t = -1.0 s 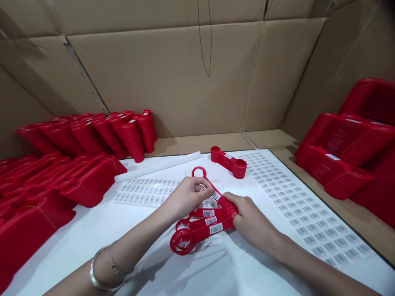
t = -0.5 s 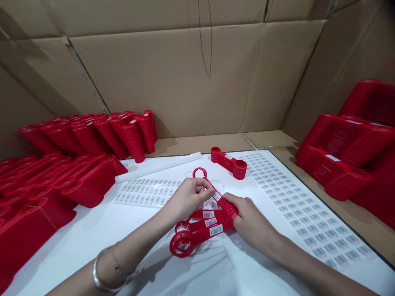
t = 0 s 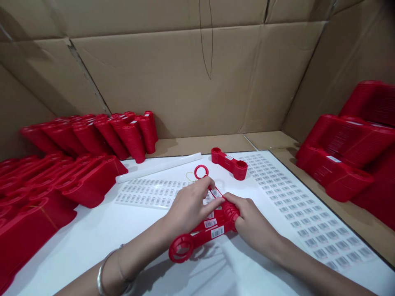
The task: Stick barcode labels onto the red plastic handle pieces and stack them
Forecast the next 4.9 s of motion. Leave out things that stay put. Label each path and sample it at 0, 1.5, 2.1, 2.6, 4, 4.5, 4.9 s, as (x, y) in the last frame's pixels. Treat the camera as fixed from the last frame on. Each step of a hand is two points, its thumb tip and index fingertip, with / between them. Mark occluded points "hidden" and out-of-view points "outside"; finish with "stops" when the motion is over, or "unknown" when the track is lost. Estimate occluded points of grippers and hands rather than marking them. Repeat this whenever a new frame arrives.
bunch of red plastic handles: (207, 229) (208, 218) (209, 215) (207, 223) (206, 230) (208, 224) (207, 224)
barcode label: hidden hidden (197, 187) (217, 196) (213, 192) (216, 191) (214, 194)
left hand: (222, 197)/(214, 195) (198, 191)/(199, 189) (198, 188)/(195, 193) (216, 192)/(213, 201) (219, 193)/(207, 192) (207, 183)/(207, 180) (197, 172)/(201, 170)

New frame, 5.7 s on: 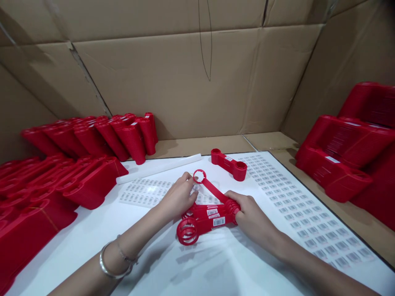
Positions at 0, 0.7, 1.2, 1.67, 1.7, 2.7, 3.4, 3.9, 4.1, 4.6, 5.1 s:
bunch of red plastic handles: (209, 215) (209, 214) (206, 223) (206, 224) (206, 224) (203, 235) (196, 245) (187, 255) (195, 212) (227, 156) (224, 159)
barcode label: hidden (202, 189) (213, 197) (214, 197) (214, 196) (206, 206) hidden hidden hidden hidden hidden
left hand: (196, 189)/(200, 185) (204, 189)/(200, 194) (213, 194)/(210, 199) (213, 194)/(210, 199) (213, 194)/(210, 199) (198, 189)/(191, 192) (178, 265)/(188, 244) (189, 277)/(191, 257) (197, 222)/(199, 215) (188, 178)/(190, 174) (182, 181)/(188, 177)
right hand: (237, 215)/(222, 211) (236, 214)/(222, 212) (235, 219)/(220, 216) (235, 219)/(220, 216) (235, 219)/(220, 217) (227, 223)/(212, 222) (223, 243)/(209, 233) (205, 255)/(201, 260) (219, 218)/(209, 215) (227, 158)/(228, 158) (220, 156)/(225, 156)

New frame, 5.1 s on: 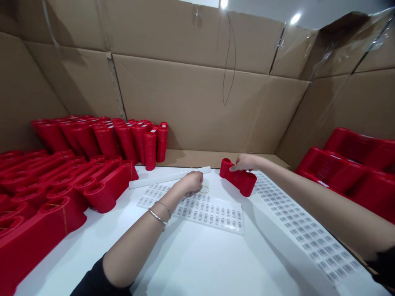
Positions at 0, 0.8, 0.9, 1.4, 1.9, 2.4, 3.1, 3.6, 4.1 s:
short stack of red plastic handles: (236, 180) (236, 180) (236, 180) (236, 180) (239, 177) (238, 178) (243, 174) (246, 173) (243, 172)
thin rubber band: (204, 188) (228, 189) (241, 184) (246, 161) (250, 180) (247, 182) (257, 173) (259, 171) (256, 169)
left hand: (197, 190)/(201, 186) (227, 184)/(229, 179) (235, 187)/(235, 183) (231, 152)/(234, 150) (233, 162)/(235, 163) (231, 161)/(232, 162) (228, 161)/(224, 157) (233, 180)/(230, 168) (234, 175)/(227, 157)
right hand: (234, 169)/(238, 169) (231, 185)/(234, 189) (242, 189)/(246, 187) (255, 178)/(259, 169) (244, 184)/(246, 178) (246, 193)/(247, 179) (254, 188)/(253, 181) (258, 187)/(254, 177) (250, 197)/(244, 184)

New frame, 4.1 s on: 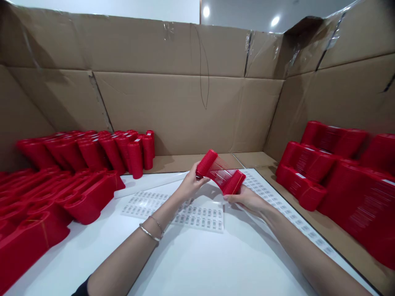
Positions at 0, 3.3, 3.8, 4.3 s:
short stack of red plastic handles: (220, 174) (148, 165) stops
left hand: (211, 178)/(206, 161) (141, 166)/(130, 166) (137, 161)/(130, 163) (136, 162)/(120, 156)
right hand: (225, 198)/(222, 185) (144, 167)/(146, 154) (140, 161)/(139, 140) (140, 161)/(143, 138)

